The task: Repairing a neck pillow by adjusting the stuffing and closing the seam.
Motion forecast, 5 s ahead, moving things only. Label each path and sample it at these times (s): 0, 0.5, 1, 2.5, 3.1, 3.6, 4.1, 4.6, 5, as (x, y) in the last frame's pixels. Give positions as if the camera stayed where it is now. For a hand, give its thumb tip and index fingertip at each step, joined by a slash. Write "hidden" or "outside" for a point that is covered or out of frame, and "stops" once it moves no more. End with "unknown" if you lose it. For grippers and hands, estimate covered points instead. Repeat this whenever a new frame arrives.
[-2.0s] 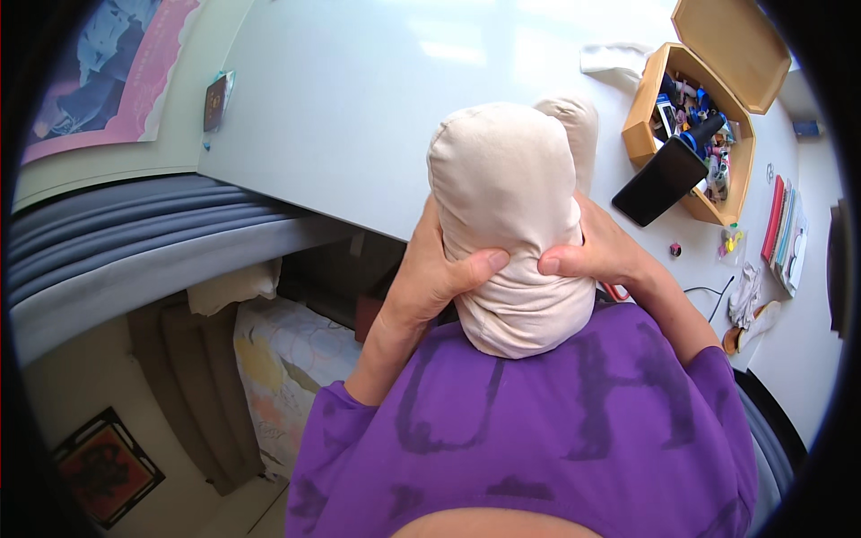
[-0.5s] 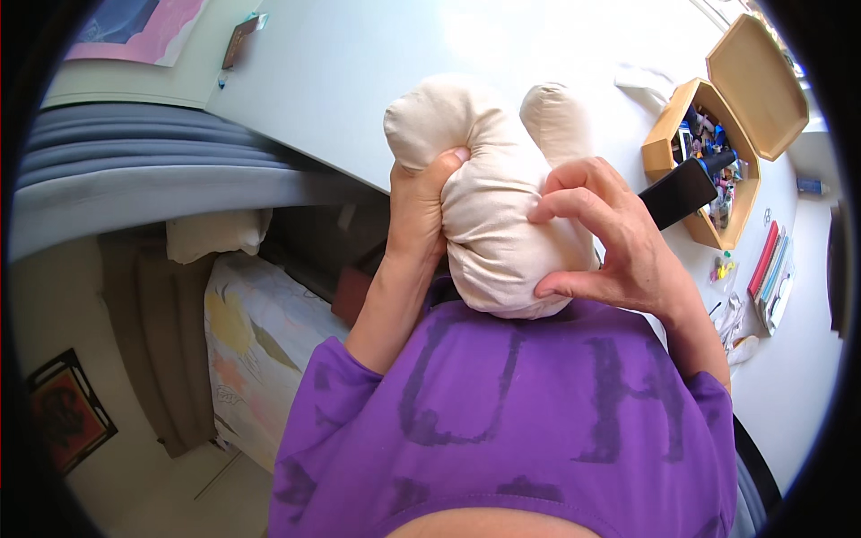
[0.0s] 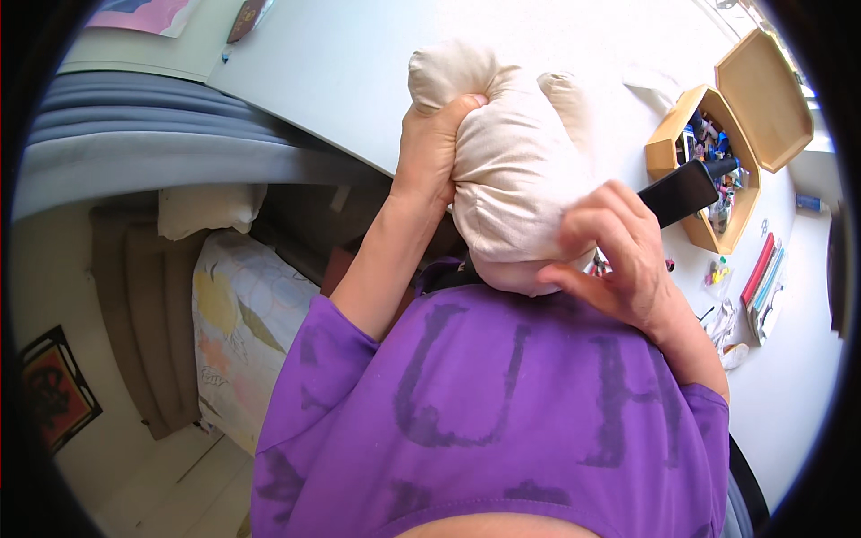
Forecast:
cream U-shaped neck pillow: (518, 178) (502, 173) (498, 176) (508, 184) (506, 169) (515, 148) (521, 145) (507, 162) (508, 177)
left hand: (480, 98)/(476, 88) (431, 88)/(436, 87) (422, 110)/(419, 96) (383, 197)/(379, 171) (471, 221)/(438, 186) (507, 216)/(484, 156) (514, 203)/(478, 139) (510, 129)/(486, 126) (507, 128)/(487, 137)
right hand: (544, 271)/(567, 253) (567, 249)/(565, 245) (554, 297)/(540, 250) (525, 221)/(550, 237) (517, 191)/(551, 196) (545, 131)/(559, 151) (595, 155)/(598, 143) (553, 180)/(555, 158) (546, 184)/(546, 155)

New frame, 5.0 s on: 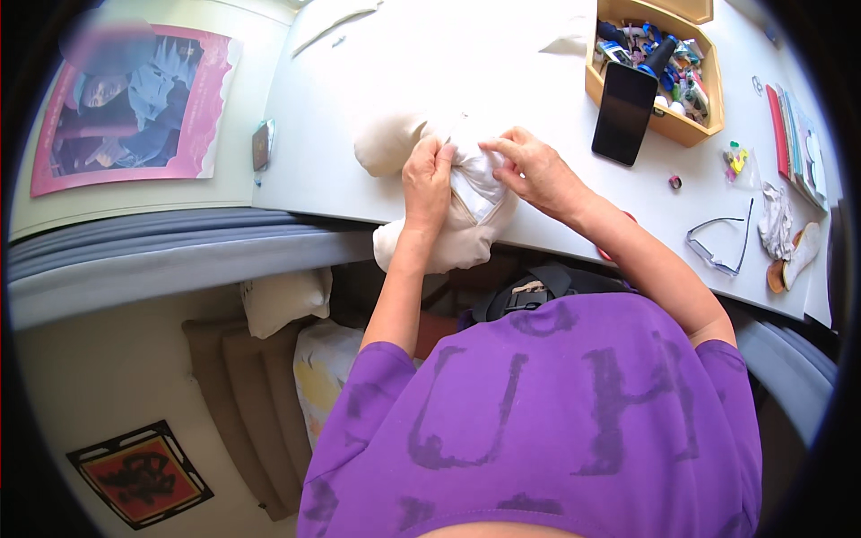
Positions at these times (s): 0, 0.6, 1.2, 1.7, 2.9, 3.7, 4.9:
cream U-shaped neck pillow: (467, 183) (443, 190) (452, 178) (453, 175) (417, 161) (429, 163) (425, 152)
left hand: (448, 146)/(439, 162) (414, 154)/(425, 173) (426, 142)/(459, 146) (442, 141)/(475, 140) (449, 150)/(444, 161) (451, 155)/(441, 161) (463, 155)/(456, 161)
right hand: (498, 172)/(484, 149) (476, 186)/(464, 171) (483, 181)/(480, 180) (464, 194)/(464, 190) (454, 185)/(449, 180) (462, 173)/(483, 170) (470, 171)/(469, 174)

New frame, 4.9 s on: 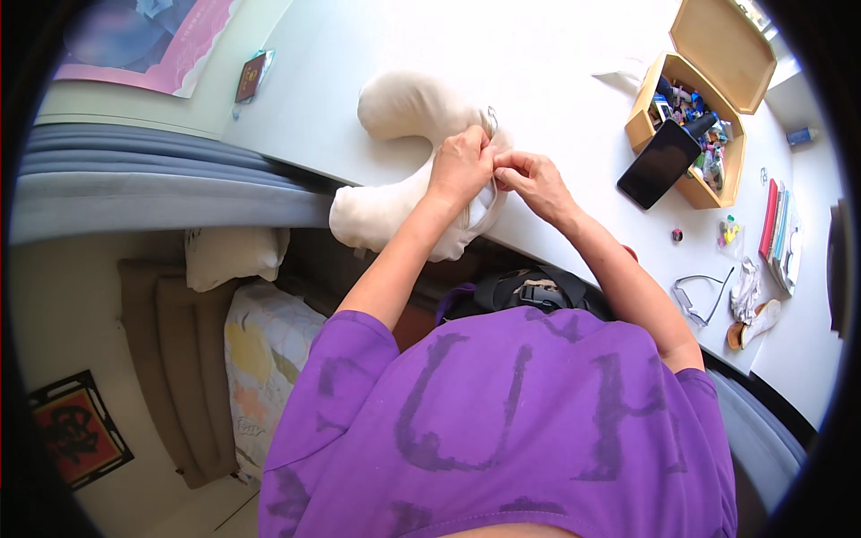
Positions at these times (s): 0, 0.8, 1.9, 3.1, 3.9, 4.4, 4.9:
cream U-shaped neck pillow: (455, 132) (454, 133) (449, 132) (486, 169) (489, 161) (477, 137) (478, 135)
left hand: (493, 148)/(482, 151) (491, 152)/(486, 148) (493, 153)/(485, 105) (512, 121)/(519, 112) (512, 114)/(515, 107) (506, 167)/(489, 172) (511, 166)/(501, 167)
right hand: (498, 167)/(493, 169) (498, 105)/(499, 102) (505, 131)/(507, 133) (525, 122)/(526, 127) (523, 146)/(534, 148) (523, 171)/(526, 185) (514, 174)/(515, 183)

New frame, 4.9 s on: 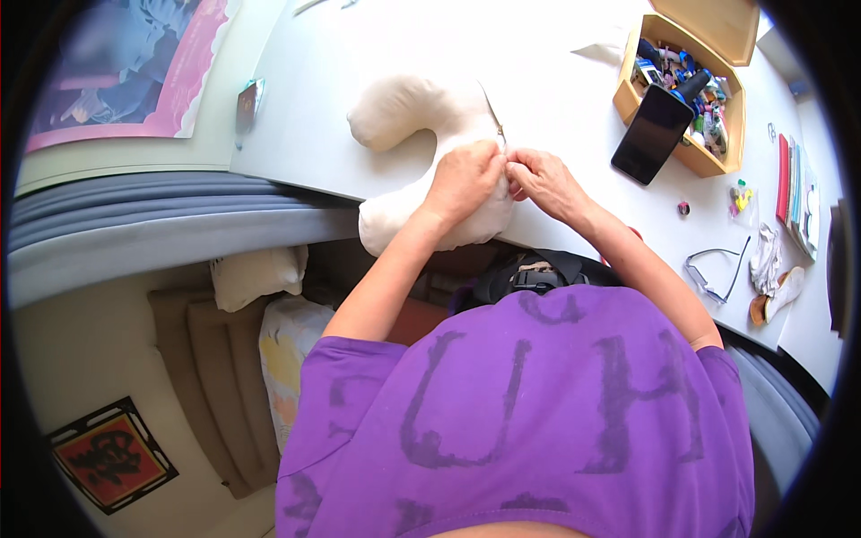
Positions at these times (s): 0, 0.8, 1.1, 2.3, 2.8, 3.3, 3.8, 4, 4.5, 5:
cream U-shaped neck pillow: (460, 134) (491, 178) (493, 171) (490, 175) (498, 167) (499, 157) (480, 163) (476, 163) stops
left hand: (498, 160)/(490, 162) (509, 144)/(520, 121) (510, 134)/(514, 128) (513, 115)/(514, 116) (506, 103)/(507, 108) (509, 112)/(515, 110) (506, 122)/(506, 122) (505, 117)/(504, 118) (503, 119)/(508, 113) (499, 118)/(499, 116)
right hand: (502, 169)/(507, 177) (533, 166)/(542, 172) (534, 164)/(544, 171) (523, 117)/(530, 125) (525, 128)/(532, 123) (522, 132)/(540, 120) (517, 165)/(539, 132) (521, 156)/(531, 131) (520, 121)/(519, 118) (513, 114)/(517, 116)

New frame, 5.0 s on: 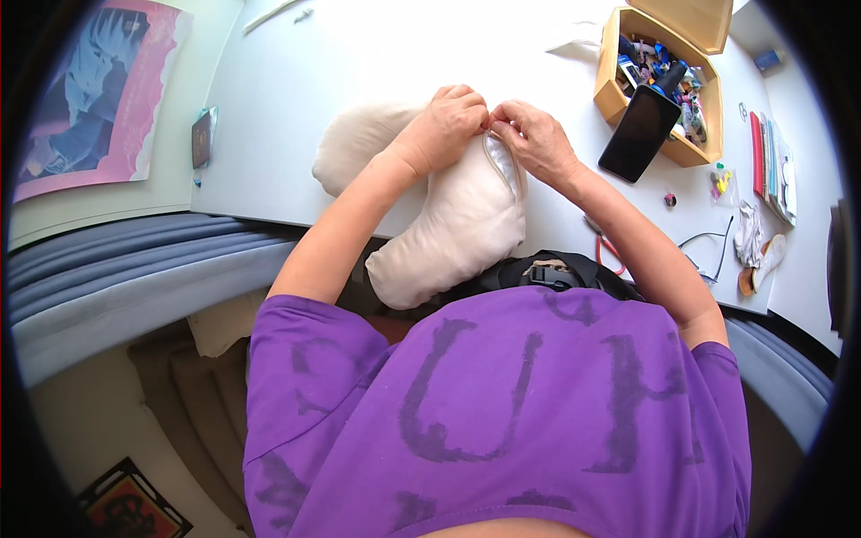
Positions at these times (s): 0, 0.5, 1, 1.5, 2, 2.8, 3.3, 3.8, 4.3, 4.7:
cream U-shaped neck pillow: (457, 183) (462, 166) (446, 118) (447, 135) (471, 173) (468, 174) stops
left hand: (480, 128)/(480, 126) (461, 97)/(461, 96) (389, 78)/(395, 73) (459, 150)/(454, 80) (454, 153)/(442, 126) (450, 139)/(444, 132) (448, 138)/(445, 136) (446, 135)/(441, 133) (443, 133)/(441, 133) (437, 130)/(434, 132)
right hand: (495, 123)/(498, 124) (483, 102)/(487, 101) (478, 141)/(491, 32) (489, 112)/(473, 73) (487, 152)/(488, 104) (477, 131)/(475, 120) (459, 126)/(474, 123) (447, 126)/(466, 121) (448, 122)/(464, 123) (448, 115)/(467, 115)

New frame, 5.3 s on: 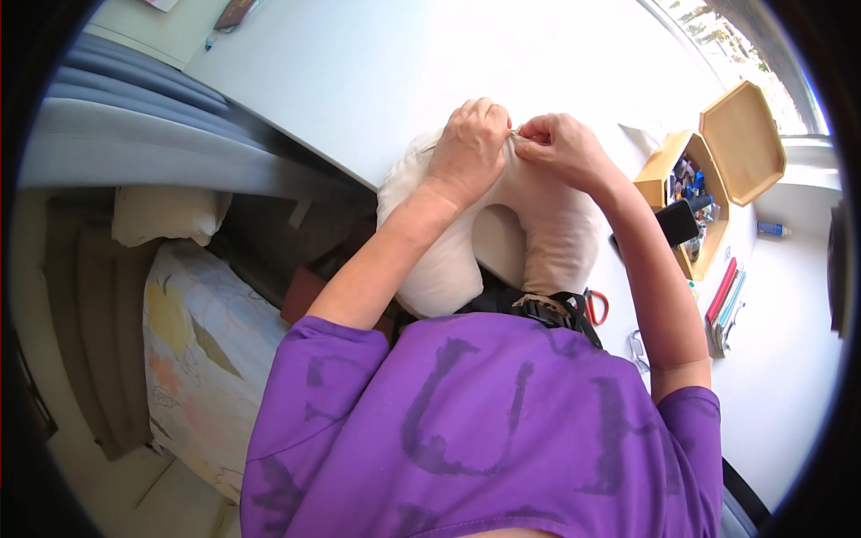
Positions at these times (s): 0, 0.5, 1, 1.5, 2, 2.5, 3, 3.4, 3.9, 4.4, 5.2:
cream U-shaped neck pillow: (503, 186) (505, 185) (503, 182) (504, 181) (497, 182) (518, 159) (504, 176) (521, 178) (515, 174) (547, 186) (533, 183)
left hand: (500, 130)/(500, 128) (502, 128)/(501, 128) (508, 132)/(501, 131) (507, 130)/(499, 127) (507, 132)/(496, 127) (524, 98)/(519, 94) (570, 127)/(530, 57) (556, 100)/(518, 56) (562, 96)/(506, 56) (564, 188)/(573, 78) (545, 197)/(565, 91)
right hand: (518, 145)/(528, 141) (521, 128)/(527, 137) (523, 129)/(526, 134) (527, 127)/(527, 129) (521, 123)/(528, 128) (573, 99)/(581, 100) (581, 166)/(590, 161) (597, 169)/(600, 160) (592, 162)/(599, 158) (580, 171)/(597, 175) (604, 115)/(599, 112)

